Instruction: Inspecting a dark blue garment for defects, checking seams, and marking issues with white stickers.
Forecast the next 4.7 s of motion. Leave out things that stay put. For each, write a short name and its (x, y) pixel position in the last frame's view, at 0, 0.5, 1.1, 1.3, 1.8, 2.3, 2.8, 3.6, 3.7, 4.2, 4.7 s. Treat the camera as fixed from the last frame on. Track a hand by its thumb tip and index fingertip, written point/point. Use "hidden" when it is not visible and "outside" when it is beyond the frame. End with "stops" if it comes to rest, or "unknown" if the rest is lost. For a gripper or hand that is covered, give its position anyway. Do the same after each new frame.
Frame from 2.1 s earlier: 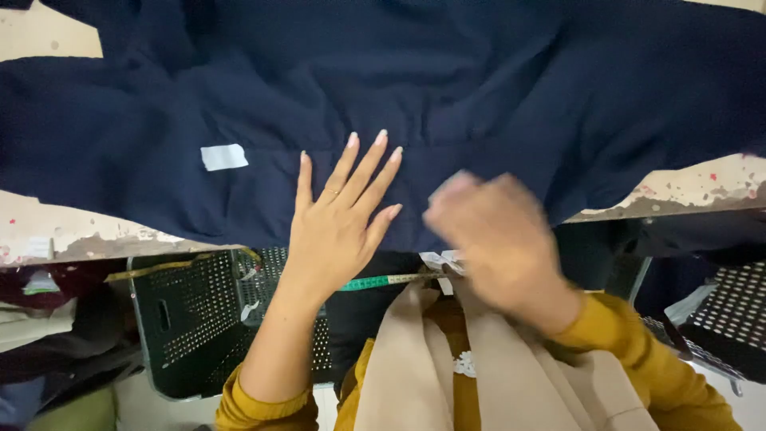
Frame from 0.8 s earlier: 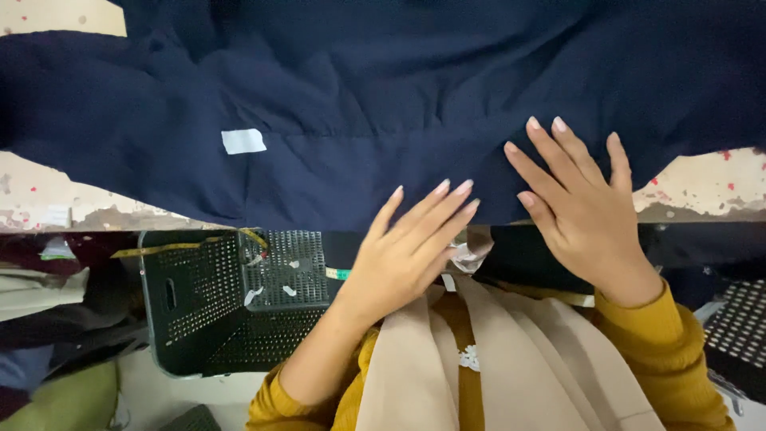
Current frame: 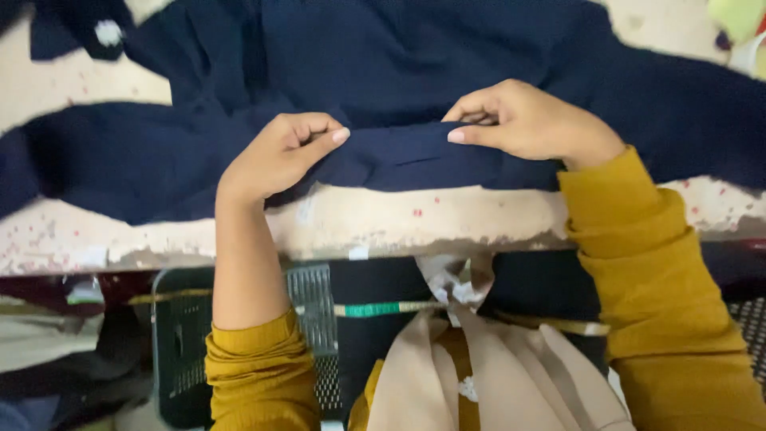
dark blue garment with white embroidered flowers: (389, 96) (385, 72) (392, 77) (390, 82) (392, 82) (395, 82) (392, 75) (443, 130) (479, 116) (432, 106) (407, 111)
left hand: (344, 131)/(340, 157) (345, 121)/(357, 134) (347, 120)/(356, 135) (347, 122)/(356, 137) (324, 98)/(353, 135) (335, 109)/(352, 142) (351, 158)/(333, 156) (180, 139)/(165, 98) (425, 124)/(414, 91) (306, 190)/(339, 156) (285, 186)/(275, 132)
right hand: (451, 140)/(440, 135) (470, 82)/(451, 84) (476, 139)/(476, 113) (482, 151)/(477, 122) (494, 137)/(485, 122) (493, 138)/(482, 122) (488, 157)/(475, 134) (451, 293)/(431, 225) (446, 293)/(428, 228) outside outside

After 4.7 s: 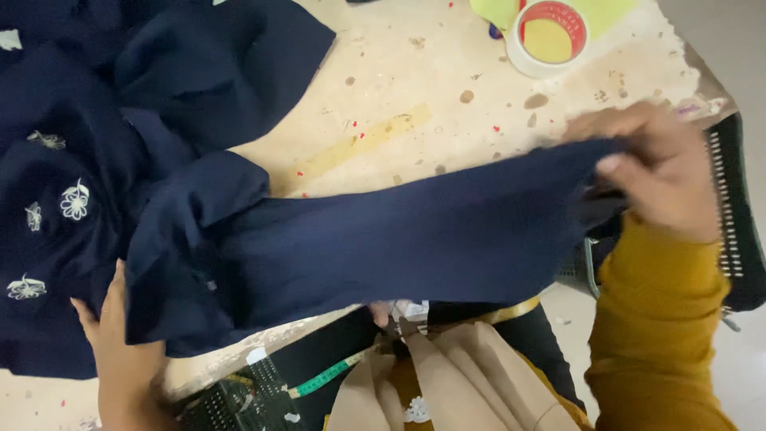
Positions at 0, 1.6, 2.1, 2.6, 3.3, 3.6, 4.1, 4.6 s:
dark blue garment with white embroidered flowers: (215, 215) (203, 215) (188, 240) (247, 204) (254, 219) (274, 210) (280, 215) (282, 215)
left hand: (161, 312)/(126, 266) (161, 333)/(124, 310) (160, 339)/(126, 311) (268, 368)/(274, 352) (246, 356)/(233, 375) (278, 347)/(256, 366) (301, 370)/(275, 360) (281, 370)/(265, 385)

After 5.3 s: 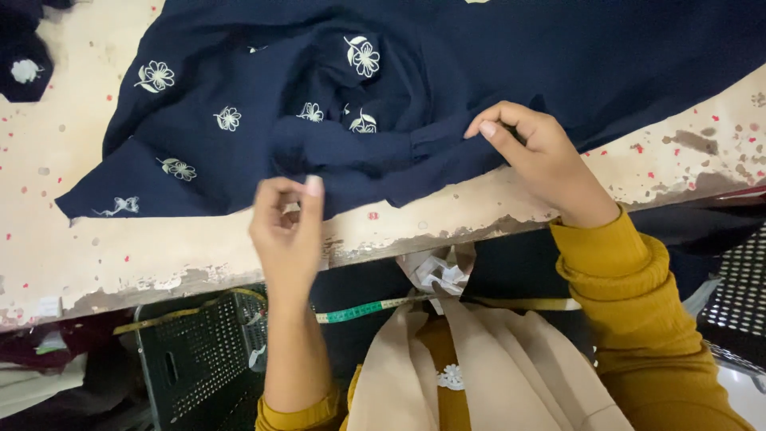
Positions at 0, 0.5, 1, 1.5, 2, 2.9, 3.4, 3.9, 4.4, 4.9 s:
dark blue garment with white embroidered flowers: (395, 102) (395, 87) (396, 88) (385, 112) (391, 105) (394, 102) (393, 113) (386, 127) (379, 108) (379, 108)
left hand: (310, 178)/(296, 192) (310, 182)/(306, 193) (302, 181)/(301, 184) (355, 257)/(334, 246) (373, 277)/(322, 306) (371, 208)/(362, 185) (376, 267)/(384, 272) (411, 292)/(393, 240) (370, 279)/(366, 235) (319, 238)/(315, 230)
right hand: (485, 118)/(466, 130) (512, 101)/(489, 112) (484, 132)/(465, 143) (462, 200)/(460, 195) (460, 184)/(453, 187) (463, 181)/(458, 169) (486, 231)/(466, 211) (460, 246)/(460, 208) (438, 235)/(435, 166) (419, 183)/(402, 176)

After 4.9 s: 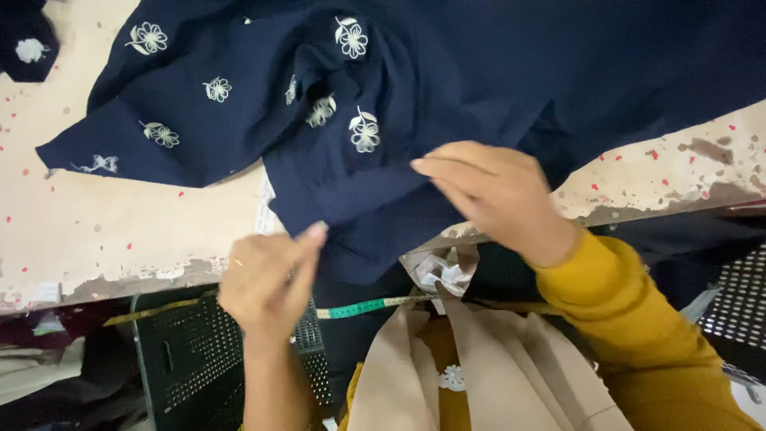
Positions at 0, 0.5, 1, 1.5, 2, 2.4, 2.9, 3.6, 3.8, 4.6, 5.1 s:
dark blue garment with white embroidered flowers: (395, 102) (395, 116) (401, 120) (400, 123) (398, 92) (391, 80) (386, 79) (390, 80) (399, 73) (401, 71) (391, 103)
left hand: (328, 232)/(325, 224) (374, 268)/(387, 263) (384, 275)/(388, 262) (392, 258)/(398, 264) (327, 169)/(328, 162) (325, 150)/(321, 111) (359, 181)/(342, 184) (346, 190)/(316, 208) (338, 180)/(307, 199) (341, 201)/(338, 195) (375, 263)/(370, 279)
right hand: (433, 179)/(415, 172) (496, 217)/(476, 209) (483, 242)/(486, 220) (488, 241)/(489, 228) (473, 150)/(467, 137) (456, 123)/(447, 116) (464, 136)/(454, 119) (472, 151)/(474, 130) (475, 153)/(471, 123) (475, 164)/(473, 142) (516, 184)/(496, 194)

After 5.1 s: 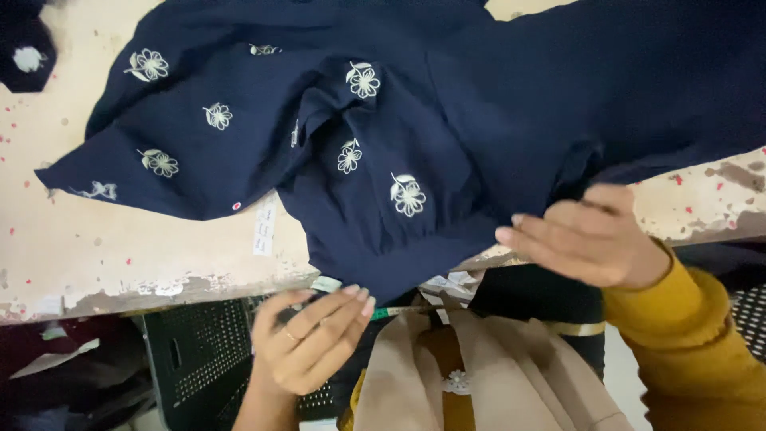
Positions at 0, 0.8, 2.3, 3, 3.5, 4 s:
dark blue garment with white embroidered flowers: (395, 126) (398, 137) (389, 95) (395, 93) (443, 67) (354, 74)
left hand: (374, 298)/(369, 314) (363, 277)/(348, 270) (328, 221)/(315, 207) (340, 218)/(345, 184) (450, 189)/(462, 171) (208, 229)/(218, 217)
right hand: (527, 211)/(505, 224) (499, 229)/(484, 221) (485, 131)/(487, 142) (485, 140)/(485, 149) (515, 159)/(491, 154) (628, 168)/(592, 109)

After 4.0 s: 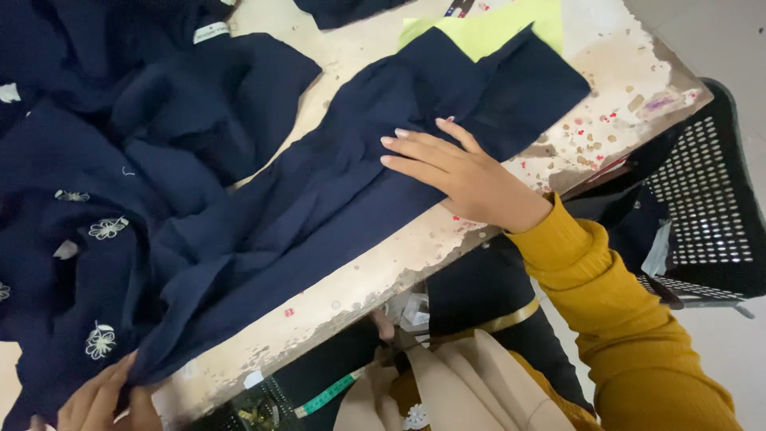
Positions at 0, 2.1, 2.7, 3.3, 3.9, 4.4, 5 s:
dark blue garment with white embroidered flowers: (203, 204) (195, 246) (191, 252) (162, 251) (160, 259) (164, 254) (168, 252)
left hand: (136, 374)/(141, 360) (79, 416)/(65, 418) (65, 421)/(62, 425) (79, 427)/(69, 421) (76, 414)/(68, 420) (73, 416)/(69, 420) (80, 414)/(73, 411)
right hand: (448, 183)/(386, 159) (474, 214)/(451, 214) (333, 120)/(367, 136) (326, 94)/(345, 96) (394, 151)/(443, 159) (373, 158)/(448, 143) (367, 117)/(433, 142)

